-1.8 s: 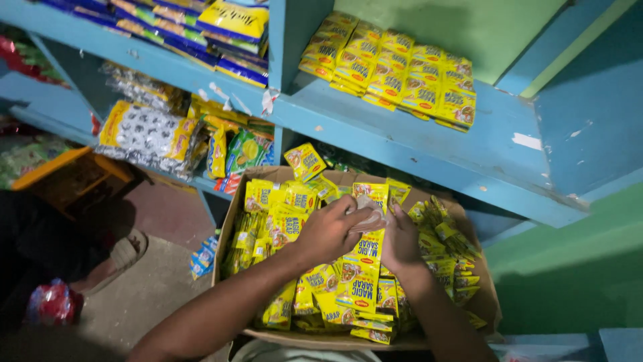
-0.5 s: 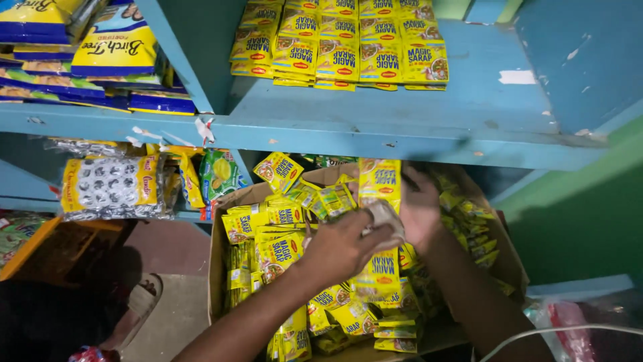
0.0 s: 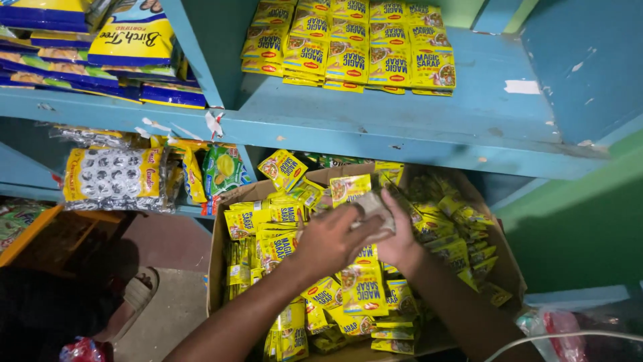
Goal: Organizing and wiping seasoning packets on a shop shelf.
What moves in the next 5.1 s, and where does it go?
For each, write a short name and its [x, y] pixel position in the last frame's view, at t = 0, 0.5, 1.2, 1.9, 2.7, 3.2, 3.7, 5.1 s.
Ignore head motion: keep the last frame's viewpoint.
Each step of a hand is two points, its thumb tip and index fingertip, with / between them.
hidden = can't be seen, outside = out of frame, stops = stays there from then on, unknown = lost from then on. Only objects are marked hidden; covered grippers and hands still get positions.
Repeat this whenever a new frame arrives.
grey-beige wiping cloth: [374, 212] [364, 208] [380, 239] [373, 218] [364, 196] [373, 221] [373, 206] [370, 215]
strip of yellow Magic Sarap sachets: [360, 246] [373, 230] [384, 228] [382, 227] [365, 232] [368, 228] stops
left hand: [372, 233]/[372, 222] [366, 223]/[370, 211] [375, 243]/[385, 241] [368, 233]/[374, 226] [360, 215]/[360, 207] [373, 236]/[375, 230] [370, 224]/[378, 217] [361, 223]/[374, 224]
right hand: [391, 192]/[364, 199] [413, 177]/[366, 175] [442, 169]/[391, 155] [424, 165]/[380, 158] [395, 170]/[351, 191] [399, 168]/[352, 183] [406, 170]/[358, 184] [400, 170]/[362, 178]

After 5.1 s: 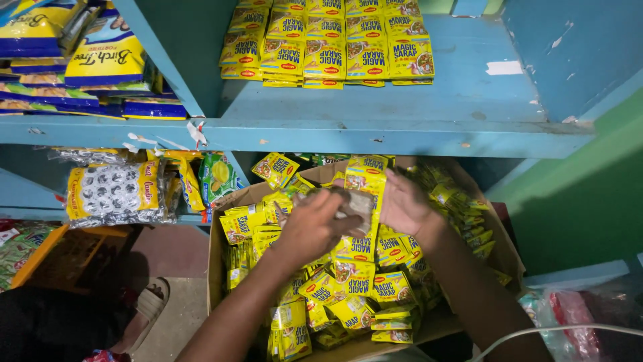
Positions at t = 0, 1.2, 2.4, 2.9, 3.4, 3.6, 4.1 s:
grey-beige wiping cloth: [356, 211] [298, 197] [347, 193] [314, 198] [314, 200] [339, 178] [369, 208]
strip of yellow Magic Sarap sachets: [360, 223] [363, 222] [373, 211] stops
left hand: [347, 221]/[360, 220] [293, 191]/[294, 170] [357, 241]/[349, 184] [314, 193]/[317, 175] [325, 201]/[318, 175] [330, 199]/[341, 180] [353, 223]/[377, 213]
right hand: [385, 165]/[349, 176] [379, 170]/[357, 168] [397, 160]/[364, 154] [383, 170]/[356, 168] [394, 165]/[360, 159] [389, 168]/[363, 165] [388, 168]/[359, 164]

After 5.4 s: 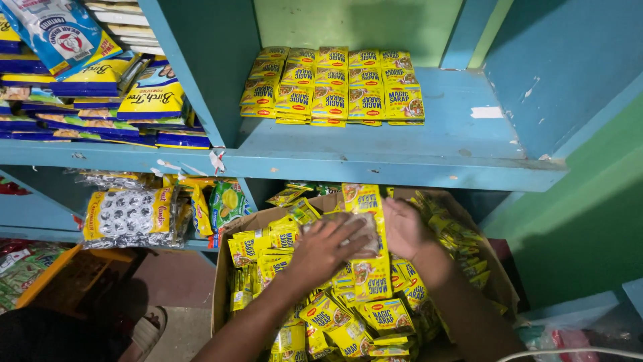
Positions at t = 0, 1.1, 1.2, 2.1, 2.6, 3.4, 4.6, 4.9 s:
grey-beige wiping cloth: [362, 235] [364, 243] [372, 248] [335, 216] [330, 209] [353, 231] [348, 230] [344, 228]
left hand: [348, 245]/[370, 236] [355, 254]/[371, 247] [365, 264]/[378, 253] [329, 230]/[343, 215] [320, 226]/[330, 207] [342, 243]/[362, 234] [337, 240]/[358, 232] [334, 241]/[352, 231]
right hand: [386, 200]/[361, 194] [384, 200]/[360, 192] [383, 203]/[356, 199] [364, 213]/[356, 198] [394, 215]/[370, 212] [389, 200]/[373, 202] [403, 208]/[377, 201] [406, 207]/[377, 199]

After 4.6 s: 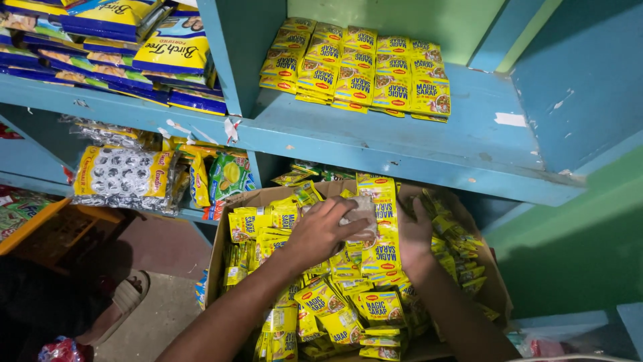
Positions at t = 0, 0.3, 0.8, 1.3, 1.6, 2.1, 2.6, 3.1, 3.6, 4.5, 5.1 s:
grey-beige wiping cloth: [359, 218] [354, 216] [358, 218] [375, 234] [375, 245] [342, 220] [335, 230] [323, 216] [331, 220] [372, 234] [356, 208]
strip of yellow Magic Sarap sachets: [380, 227] [381, 229] [376, 232] [384, 231] [377, 233] [386, 230] [387, 228] [364, 207] [373, 237] [377, 230] [380, 229]
left hand: [346, 226]/[368, 221] [342, 226]/[362, 219] [348, 231]/[368, 219] [363, 240]/[382, 237] [365, 252]/[386, 250] [344, 231]/[352, 210] [331, 233]/[347, 207] [317, 216]/[331, 193] [328, 224]/[340, 199] [367, 246]/[381, 237] [355, 227]/[364, 211]
right hand: [412, 205]/[386, 194] [415, 204]/[386, 191] [383, 188]/[367, 197] [423, 205]/[393, 191] [413, 210]/[390, 196] [428, 202]/[395, 188] [415, 203]/[392, 184] [387, 218]/[382, 215] [384, 214]/[359, 229] [411, 197]/[377, 200] [428, 201]/[379, 192]

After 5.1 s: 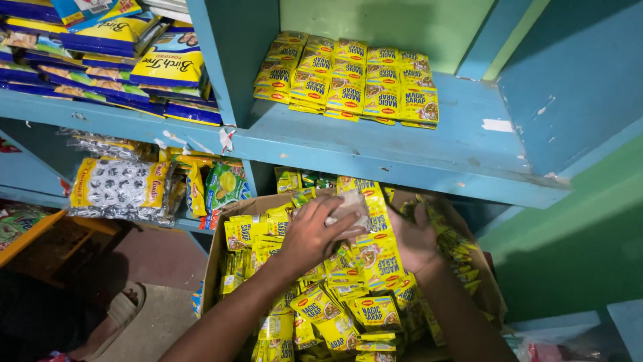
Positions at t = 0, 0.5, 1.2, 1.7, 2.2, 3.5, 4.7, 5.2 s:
grey-beige wiping cloth: [349, 213] [361, 224] [359, 225] [342, 211] [350, 222] [363, 227] [357, 223] [317, 216]
left hand: [348, 232]/[357, 216] [353, 234]/[371, 228] [353, 234]/[372, 229] [336, 224]/[352, 213] [345, 229]/[360, 222] [350, 236]/[373, 229] [347, 233]/[366, 228] [319, 221]/[324, 195]
right hand: [419, 204]/[371, 198] [413, 204]/[387, 198] [408, 203]/[374, 190] [414, 204]/[368, 191] [413, 203]/[371, 191] [406, 211]/[369, 199] [405, 211]/[383, 197] [414, 200]/[384, 184]

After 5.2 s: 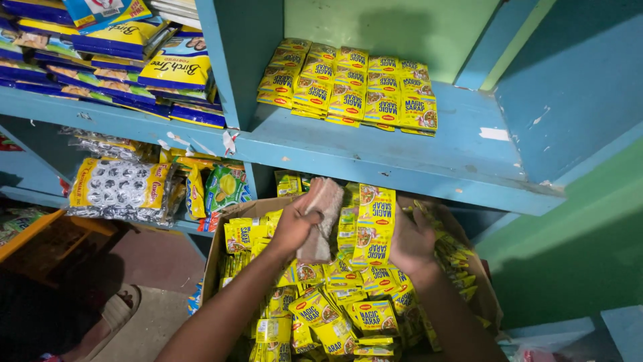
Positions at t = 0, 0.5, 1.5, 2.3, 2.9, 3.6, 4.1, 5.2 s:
grey-beige wiping cloth: [318, 220] [335, 244] [330, 252] [369, 271] [374, 275] [359, 255] [373, 279] [345, 254]
strip of yellow Magic Sarap sachets: [374, 227] [366, 231] [370, 301] [364, 303] [362, 289] [369, 289] stops
left hand: [320, 225]/[327, 199] [330, 244]/[344, 227] [323, 255]/[339, 233] [360, 288]/[377, 279] [363, 289]/[381, 282] [362, 277]/[365, 263] [365, 296]/[376, 290] [352, 277]/[353, 261]
right hand: [414, 208]/[386, 191] [386, 216]/[364, 198] [404, 273]/[364, 261] [396, 278]/[363, 259] [409, 290]/[371, 267] [427, 288]/[372, 253] [430, 293]/[389, 262] [433, 290]/[382, 251]

